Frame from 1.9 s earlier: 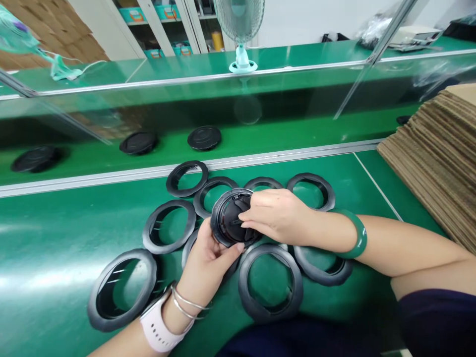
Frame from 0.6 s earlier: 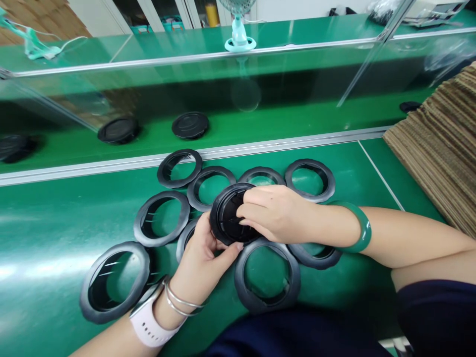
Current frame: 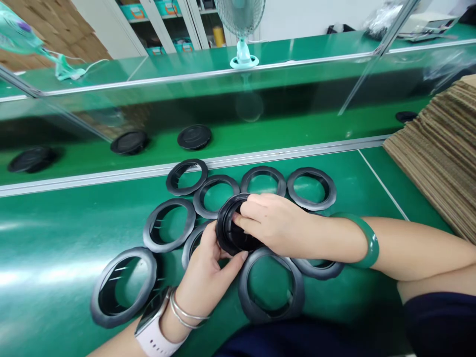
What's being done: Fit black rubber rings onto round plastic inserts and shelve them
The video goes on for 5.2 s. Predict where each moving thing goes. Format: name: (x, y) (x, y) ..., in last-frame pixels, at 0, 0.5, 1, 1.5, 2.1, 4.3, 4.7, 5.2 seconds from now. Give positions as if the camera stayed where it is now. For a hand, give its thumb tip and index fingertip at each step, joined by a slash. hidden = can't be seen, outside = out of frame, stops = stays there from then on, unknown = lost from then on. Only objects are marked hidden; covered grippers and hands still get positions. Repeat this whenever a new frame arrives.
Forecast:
black rubber ring: (239, 225) (239, 237) (237, 244) (231, 242) (283, 120) (273, 127) stops
round black plastic insert: (240, 227) (238, 241) (236, 248) (230, 247) (283, 123) (272, 126) stops
black rubber ring: (263, 185) (263, 185) (263, 185) (263, 185) (263, 185) (235, 229) (236, 237) (234, 224)
round black plastic insert: hidden hidden hidden hidden hidden (356, 125) (319, 116) (213, 227)
left hand: (246, 251)/(231, 222) (248, 263)/(226, 223) (235, 251)/(222, 225) (228, 246)/(218, 228) (240, 257)/(229, 221) (227, 240)/(236, 224) (226, 238)/(227, 249) (246, 250)/(230, 222)
right hand: (246, 227)/(237, 221) (244, 211)/(245, 206) (241, 222)/(245, 213) (241, 249)/(244, 225) (282, 142)/(285, 128) (360, 123)/(362, 124) (320, 112)/(321, 109) (236, 225)/(235, 225)

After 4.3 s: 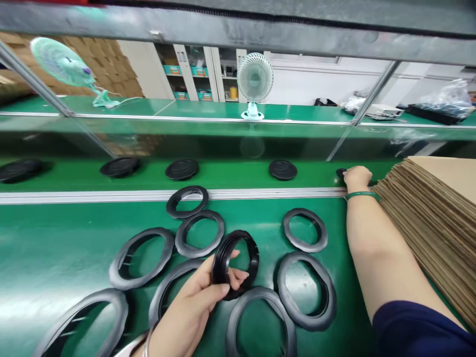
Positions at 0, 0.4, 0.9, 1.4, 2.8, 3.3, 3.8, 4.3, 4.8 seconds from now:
round black plastic insert: (343, 175) (312, 166) (220, 260) (236, 256) (238, 261) (238, 262) (238, 263) (234, 261) (236, 269)
left hand: (229, 275)/(236, 259) (228, 273)/(226, 286) (244, 289)/(230, 256) (244, 285)/(229, 252) (244, 287)/(229, 256) (245, 290)/(228, 258) (245, 290)/(227, 257) (241, 287)/(221, 255) (237, 288)/(219, 256)
right hand: (345, 173)/(347, 174) (313, 163)/(314, 161) (242, 259)/(239, 259) (247, 257)/(251, 263) (242, 264)/(243, 260) (247, 266)/(244, 265) (246, 265)/(242, 264) (243, 263)/(232, 255) (241, 248)/(244, 242)

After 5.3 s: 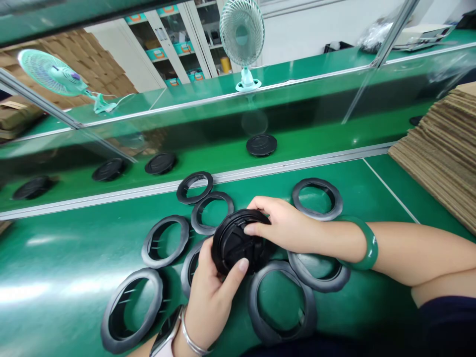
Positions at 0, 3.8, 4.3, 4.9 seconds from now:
black rubber ring: (243, 244) (292, 145) stops
round black plastic insert: (243, 247) (292, 144) stops
black rubber ring: (194, 187) (247, 224) (250, 228) (237, 231)
left hand: (240, 253)/(227, 236) (247, 247)/(232, 235) (252, 253)/(243, 233) (259, 254)/(233, 225)

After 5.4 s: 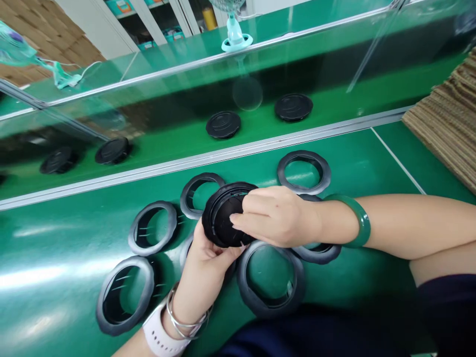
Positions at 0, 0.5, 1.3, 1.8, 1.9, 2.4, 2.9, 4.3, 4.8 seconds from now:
black rubber ring: (230, 215) (231, 213) (235, 218) (233, 219) (234, 219) (234, 222) (237, 225) (232, 227) (272, 114)
round black plastic insert: (231, 217) (232, 215) (237, 219) (235, 220) (235, 221) (235, 224) (237, 227) (232, 231) (272, 117)
left hand: (247, 241)/(222, 211) (249, 241)/(227, 211) (249, 242)/(227, 219) (252, 243)/(226, 216) (251, 243)/(225, 216) (251, 245)/(224, 216) (244, 248)/(222, 214) (227, 235)/(216, 222) (229, 242)/(201, 206)
right hand: (241, 219)/(245, 224) (241, 219)/(250, 225) (245, 224)/(245, 221) (242, 222)/(237, 218) (242, 222)/(233, 213) (235, 216)/(231, 210) (238, 200)/(228, 193) (237, 233)/(241, 212) (277, 129)/(283, 116)

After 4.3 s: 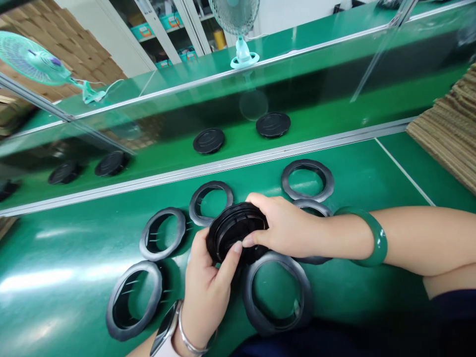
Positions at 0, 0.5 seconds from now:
black rubber ring: (238, 235) (277, 128)
round black plastic insert: (238, 239) (277, 131)
left hand: (234, 242)/(223, 229) (235, 250)/(210, 214)
right hand: (243, 241)/(247, 220) (282, 141)/(287, 130)

